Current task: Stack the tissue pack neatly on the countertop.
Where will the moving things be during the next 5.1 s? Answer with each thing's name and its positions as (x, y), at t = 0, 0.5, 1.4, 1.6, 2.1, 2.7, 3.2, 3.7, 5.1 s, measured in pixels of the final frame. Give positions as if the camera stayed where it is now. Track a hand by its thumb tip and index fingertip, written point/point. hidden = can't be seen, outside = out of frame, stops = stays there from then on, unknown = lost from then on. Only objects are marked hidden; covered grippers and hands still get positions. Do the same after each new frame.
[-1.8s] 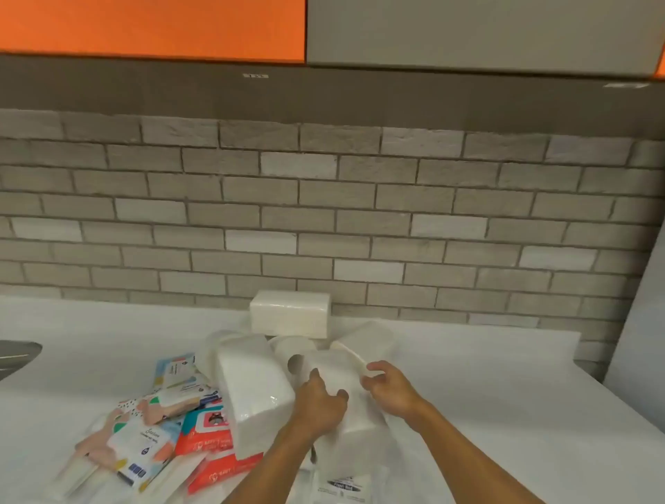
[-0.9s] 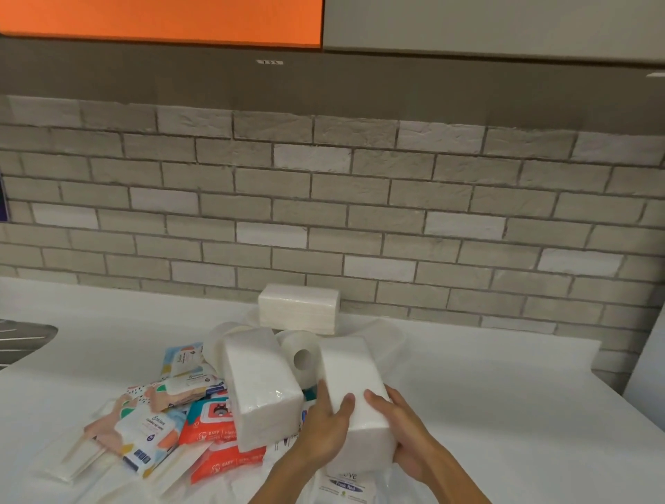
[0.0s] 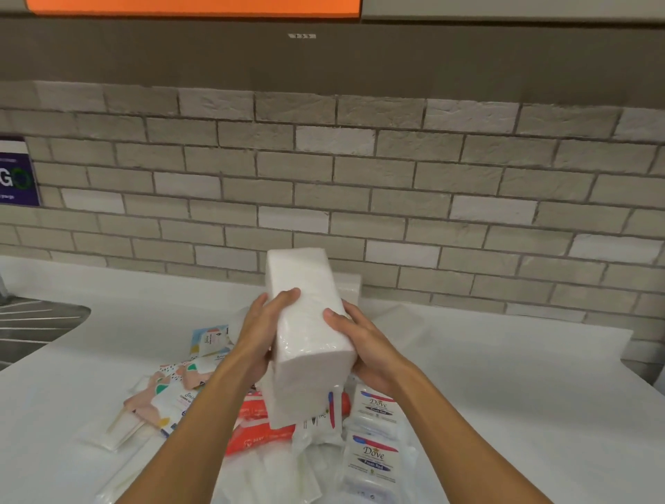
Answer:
white tissue pack: (308, 317) (226, 341) (228, 376) (223, 366) (272, 339) (370, 347) (469, 350) (551, 347) (591, 371)
white tissue pack: (291, 405) (291, 405) (266, 346) (262, 338) (304, 325) (434, 353) (580, 364) (658, 355) (647, 372)
left hand: (304, 291)/(285, 291) (218, 316)/(228, 321) (222, 354)/(226, 355) (216, 347)/(220, 345) (268, 323)/(272, 313) (368, 327)/(368, 320) (473, 328)/(450, 320) (565, 323)/(523, 319) (588, 341)/(552, 344)
right hand: (322, 314)/(326, 300) (312, 324)/(314, 324) (287, 347)/(305, 344) (285, 346)/(304, 341) (335, 345)/(335, 346) (458, 367)/(445, 366) (586, 371)/(568, 373) (649, 349)/(638, 358) (653, 362)/(646, 365)

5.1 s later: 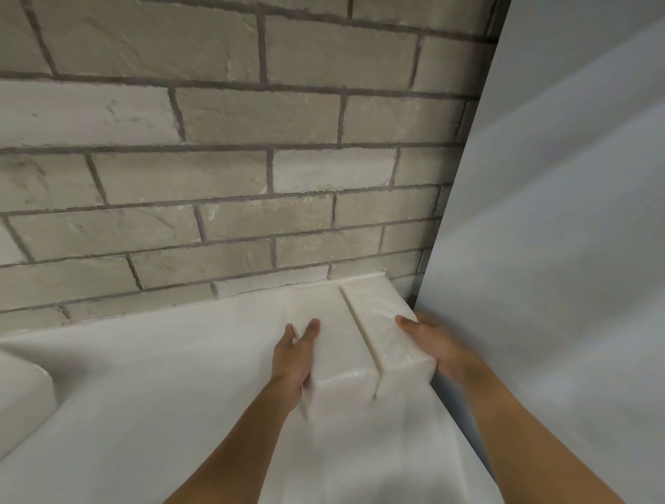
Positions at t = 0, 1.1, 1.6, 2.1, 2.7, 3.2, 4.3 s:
white tissue pack: (330, 351) (348, 341) stops
white tissue pack: (21, 400) (21, 400) (21, 400) (21, 400) outside outside outside
left hand: (317, 319)/(290, 323) (191, 365)/(196, 349) outside outside outside outside unknown
right hand: (395, 317)/(392, 319) (321, 315)/(325, 299) outside outside outside outside outside

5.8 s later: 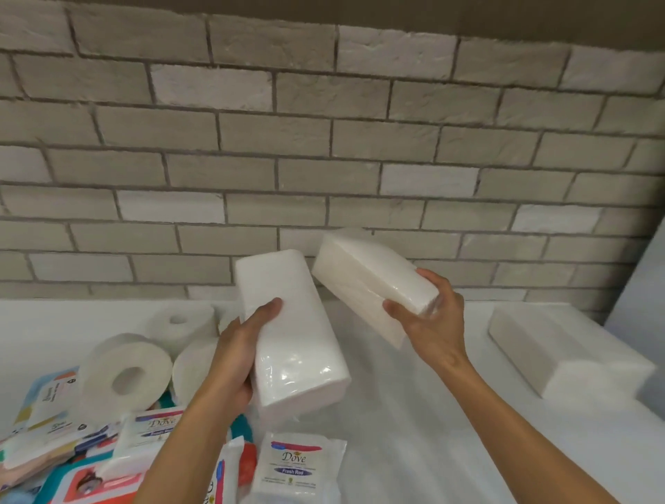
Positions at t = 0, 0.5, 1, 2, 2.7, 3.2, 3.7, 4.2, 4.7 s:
white tissue pack: (291, 333) (451, 357) (520, 363) (522, 359) (523, 354) (534, 335) (534, 325) (529, 321) (525, 309)
white tissue pack: (374, 283) (548, 306) (648, 313) (613, 311) (633, 307) (654, 304) (654, 304) (639, 306) (627, 311)
left hand: (284, 307)/(278, 309) (478, 331)/(431, 324) (569, 335)/(505, 332) (579, 323)/(535, 332) (583, 319)/(539, 326) (585, 297)/(564, 312) (557, 298)/(559, 314) (558, 291)/(535, 310) (537, 301)/(521, 311)
right hand: (386, 306)/(417, 271) (558, 327)/(611, 303) (662, 330)/outside (599, 318)/(640, 305) (644, 304)/outside (629, 365)/(650, 328) (615, 343)/(642, 320) (607, 337)/outside (641, 346)/outside

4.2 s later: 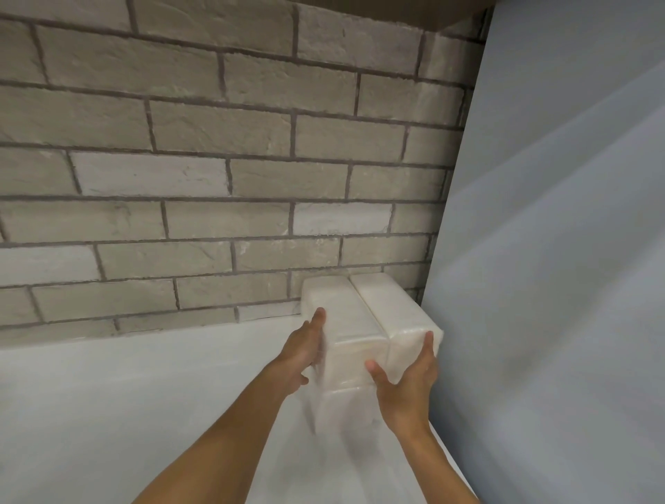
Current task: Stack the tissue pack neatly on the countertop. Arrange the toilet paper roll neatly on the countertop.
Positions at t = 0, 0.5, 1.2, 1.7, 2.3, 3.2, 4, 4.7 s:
left hand: (321, 306)/(316, 327) (294, 322)/(295, 331) (57, 446)/(74, 430) outside outside outside outside outside
right hand: (365, 357)/(429, 330) (389, 367)/(425, 345) (156, 433)/(135, 421) outside outside outside outside outside

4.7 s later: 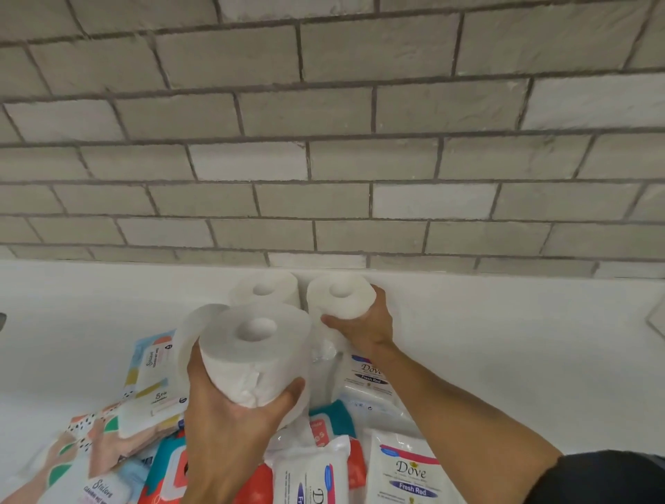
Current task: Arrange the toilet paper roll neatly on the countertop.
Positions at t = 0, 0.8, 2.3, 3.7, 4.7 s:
toilet paper roll: (256, 351) (400, 357) (588, 308) (574, 325) (574, 325)
toilet paper roll: (341, 301) (486, 310) (632, 320) (631, 304) (631, 304)
toilet paper roll: (192, 338) (192, 338) (192, 338) (192, 338) (223, 344)
left hand: (309, 391)/(227, 323) (455, 411)/(370, 321) (638, 346)/(566, 280) (579, 360)/(532, 312) (214, 372)/(192, 337)
right hand: (322, 319)/(362, 286) (466, 331)/(529, 294) (625, 327)/outside (655, 336)/(643, 311) (275, 377)/(274, 348)

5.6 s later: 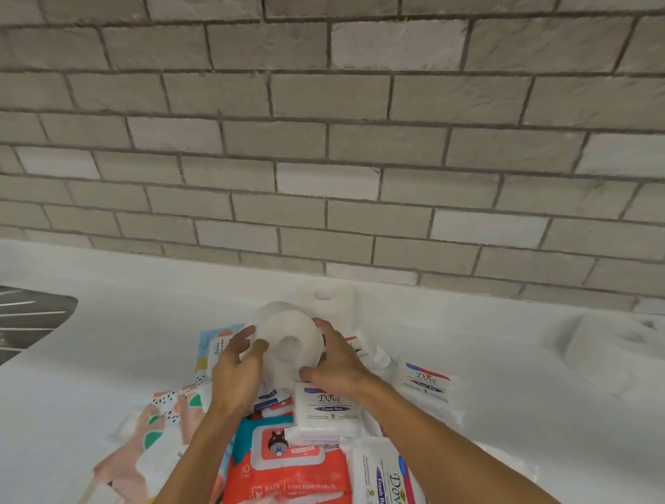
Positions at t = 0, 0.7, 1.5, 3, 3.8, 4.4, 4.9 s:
toilet paper roll: (286, 343) (325, 331) (293, 358) (283, 313) (567, 335) outside outside
toilet paper roll: (326, 303) (326, 303) (326, 303) (374, 298) (643, 360) outside outside
left hand: (261, 340)/(256, 324) (279, 326)/(300, 308) (321, 355)/(254, 299) (320, 330)/(255, 284) (594, 367)/(523, 278) outside/(646, 265) outside/(622, 262)
right hand: (293, 378)/(305, 323) (320, 379)/(347, 293) (318, 313)/(303, 315) (358, 305)/(417, 266) (653, 364)/outside outside outside

